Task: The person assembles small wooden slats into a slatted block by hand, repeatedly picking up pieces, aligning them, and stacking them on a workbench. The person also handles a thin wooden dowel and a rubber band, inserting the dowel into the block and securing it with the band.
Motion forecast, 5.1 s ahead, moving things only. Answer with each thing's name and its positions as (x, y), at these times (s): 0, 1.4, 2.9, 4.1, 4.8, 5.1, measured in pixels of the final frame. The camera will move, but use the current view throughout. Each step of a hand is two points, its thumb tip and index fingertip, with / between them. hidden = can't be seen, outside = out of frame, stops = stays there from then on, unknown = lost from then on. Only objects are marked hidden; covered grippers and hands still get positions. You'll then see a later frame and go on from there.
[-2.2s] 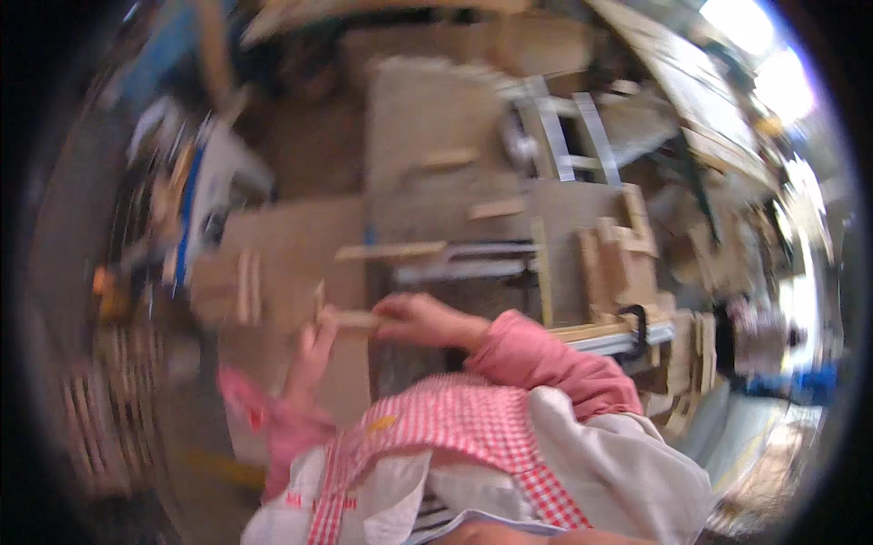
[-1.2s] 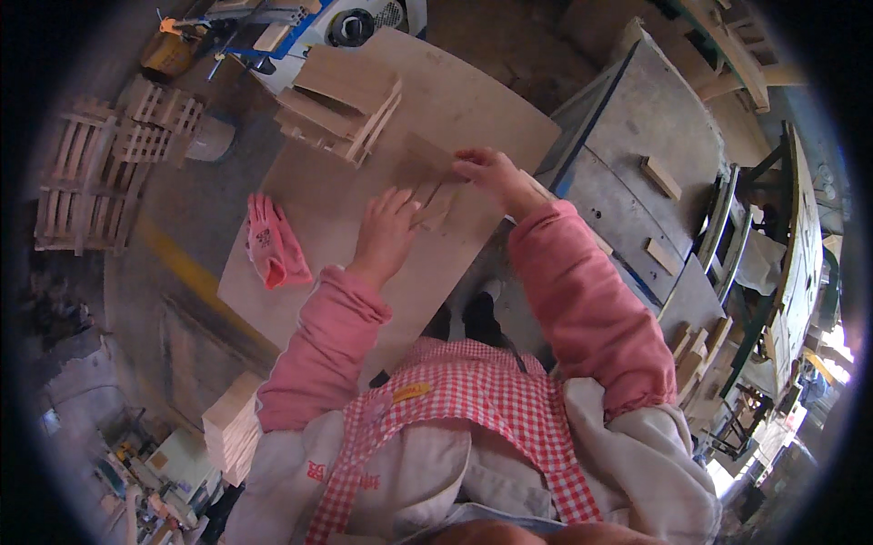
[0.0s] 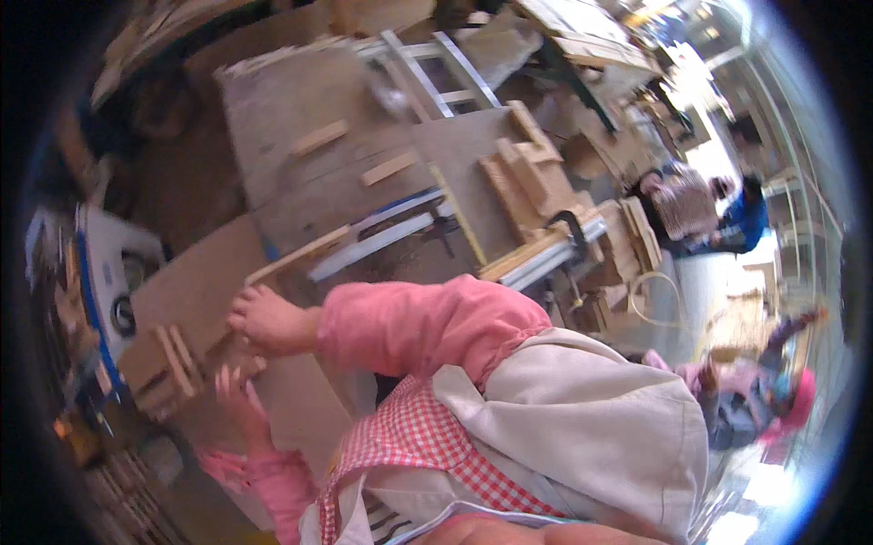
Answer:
left hand: (247, 384)/(237, 368) (515, 276)/(503, 279) (493, 298)/(480, 305) (489, 308)/(490, 312) (491, 301)/(486, 306) (496, 296)/(492, 303)
right hand: (251, 348)/(238, 327) (636, 309)/(633, 306) (636, 193)/(633, 186) (589, 157)/(583, 153) (612, 164)/(607, 161) (610, 155)/(605, 156)

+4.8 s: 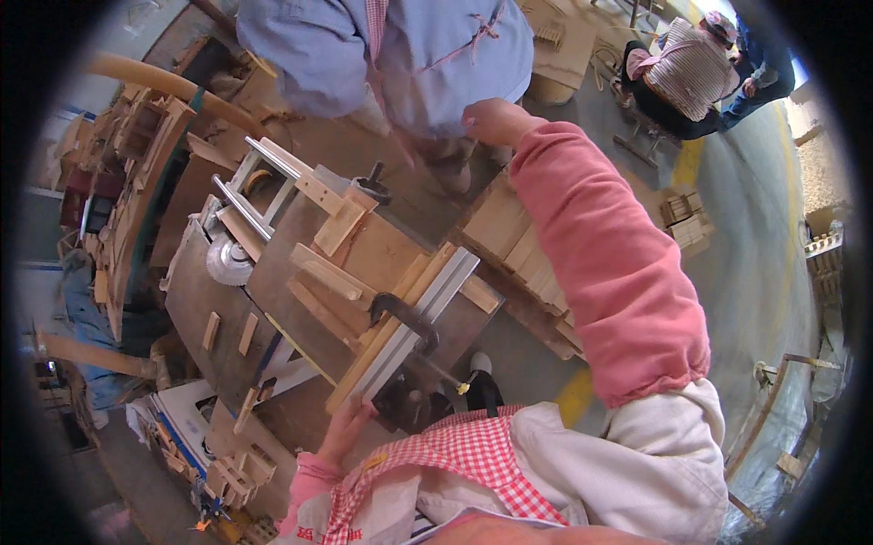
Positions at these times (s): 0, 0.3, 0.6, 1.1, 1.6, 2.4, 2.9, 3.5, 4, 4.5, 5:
left hand: (368, 409)/(372, 410) (368, 405)/(375, 407) (371, 407)/(375, 408) (374, 406)/(378, 408) (384, 410)/(385, 414) (383, 410)/(388, 416) (388, 411)/(386, 414) (381, 406)/(383, 412) (377, 398)/(376, 405) (419, 390)/(420, 393) (492, 365)/(495, 368)
right hand: (469, 130)/(470, 126) (442, 132)/(448, 132) (421, 141)/(424, 138) (442, 139)/(442, 137) (365, 82)/(365, 74) (359, 129)/(353, 119) (376, 92)/(366, 74) (291, 35)/(279, 14) (475, 377)/(463, 358) (702, 172)/(703, 150) unknown

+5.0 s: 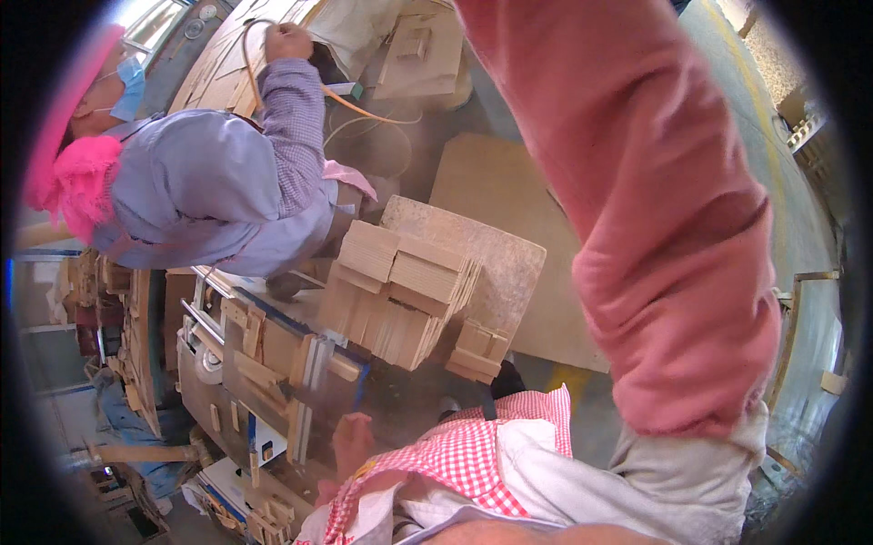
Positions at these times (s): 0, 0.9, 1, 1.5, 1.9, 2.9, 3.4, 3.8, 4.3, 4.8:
short wooden slat: hidden hidden hidden hidden hidden hidden hidden hidden (355, 435) (285, 478)
yellow air hose with metal coupler: (357, 109) (434, 106) (439, 102) (469, 169) (381, 164) (381, 164) (381, 164) (381, 164) (381, 164) hidden
left hand: (361, 420)/(366, 422) (354, 405)/(361, 404) (354, 407)/(360, 406) (347, 421)/(359, 420) (366, 424)/(370, 423) (360, 442)/(367, 443) (362, 443)/(368, 444) (359, 442)/(367, 437) (364, 444)/(356, 431) (295, 482)/(282, 468)

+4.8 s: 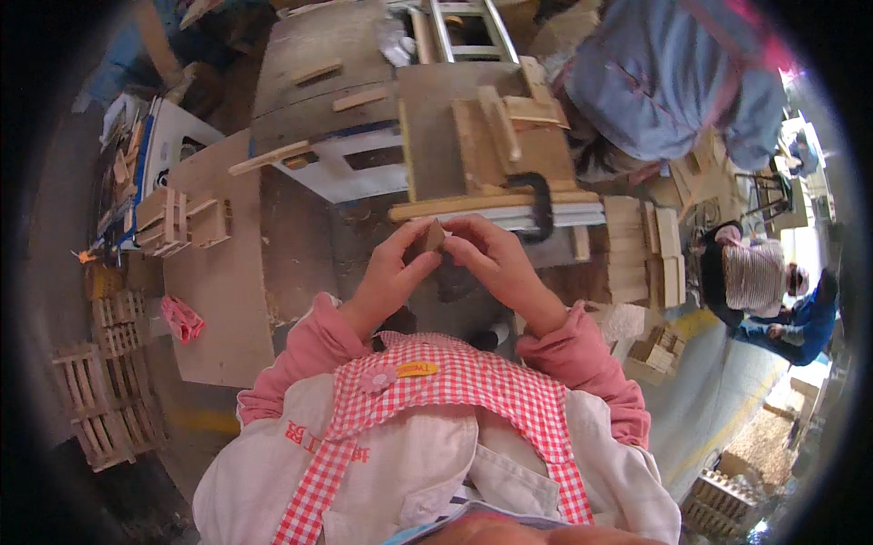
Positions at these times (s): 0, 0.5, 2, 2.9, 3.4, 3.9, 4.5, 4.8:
stack of short wooden slats: (318, 72) (318, 72) (282, 100) (360, 143) (356, 156) (358, 156) (340, 163) (285, 175)
short wooden slat: (431, 238) (342, 185) hidden hidden hidden hidden hidden hidden
left hand: (430, 256)/(432, 223) (332, 209)/(343, 206) (283, 92)/(299, 88) (351, 136)/(368, 130) (369, 165)/(382, 148) (369, 161)/(382, 142) (358, 165)/(369, 150) (291, 159)/(298, 154)
right hand: (449, 239)/(443, 224) (350, 166)/(351, 165) (288, 122)/(294, 109) (376, 156)/(371, 154) (386, 167)/(378, 162) (367, 188)/(368, 162) (354, 193)/(357, 175) (370, 111)/(364, 93)

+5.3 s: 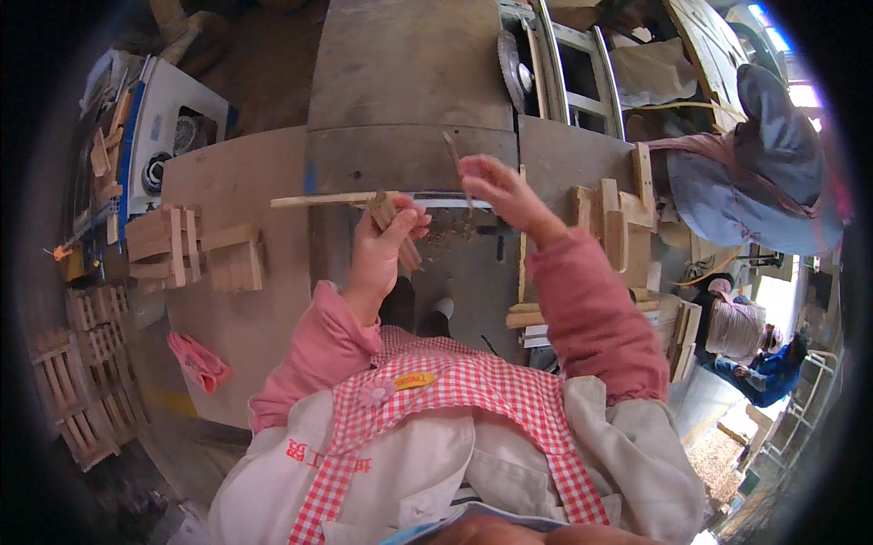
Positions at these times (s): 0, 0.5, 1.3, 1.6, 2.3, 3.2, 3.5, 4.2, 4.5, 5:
stack of short wooden slats: (394, 229) (491, 249) (520, 328) (506, 328) (461, 313) (338, 185) (378, 148) (396, 155) stops
thin flat wooden slat: (458, 170) (524, 258) (536, 321) hidden hidden (426, 119) stops
left hand: (409, 211)/(409, 199) (510, 256)/(510, 232) (519, 326)/(525, 297) (500, 310)/(504, 270) (457, 297)/(461, 273) (330, 162)/(335, 165) (372, 149)/(389, 138) (360, 160)/(352, 158) (344, 150)/(339, 148) (518, 197)/(522, 179)
right hand: (466, 181)/(459, 170) (521, 271)/(504, 251) (534, 305)/(512, 311) (518, 324)/(505, 321) (462, 329)/(467, 295) (378, 163)/(386, 147) (381, 193)/(380, 140) (421, 190)/(435, 167) (458, 189)/(471, 162) (719, 227)/(729, 216)

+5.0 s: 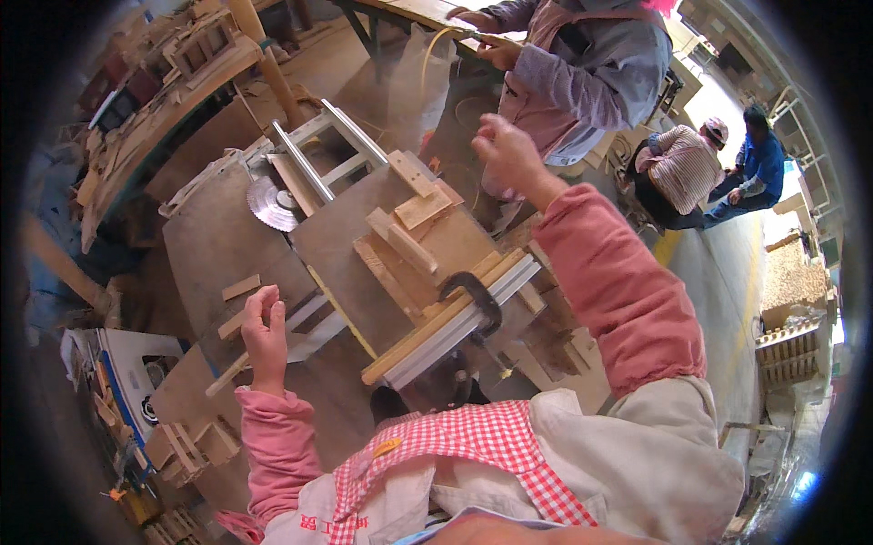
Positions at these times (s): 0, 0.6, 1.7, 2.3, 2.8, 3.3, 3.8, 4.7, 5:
yellow air hose with metal coupler: hidden hidden (583, 193) (541, 118) (579, 172) (558, 179) (522, 181) (494, 144) (540, 188)
thin yellow air hose with plug: (432, 48) (432, 48) (441, 218) (489, 157) (466, 202) (458, 219) (440, 201) (488, 202) (493, 192)
left hand: (275, 303)/(271, 290) (396, 179)/(397, 144) (530, 299)/(516, 296) (544, 212)/(541, 200) (553, 277)/(539, 270) (530, 262)/(514, 266) (506, 252)/(490, 255) (459, 222)/(463, 230) (479, 234)/(470, 233)
right hand: (474, 139)/(481, 119) (506, 108)/(503, 120) (564, 284)/(568, 265) (533, 172)/(518, 160) (580, 261)/(573, 240) (552, 252)/(545, 235) (520, 225)/(510, 229) (543, 108)/(511, 120) (563, 112)/(540, 118)

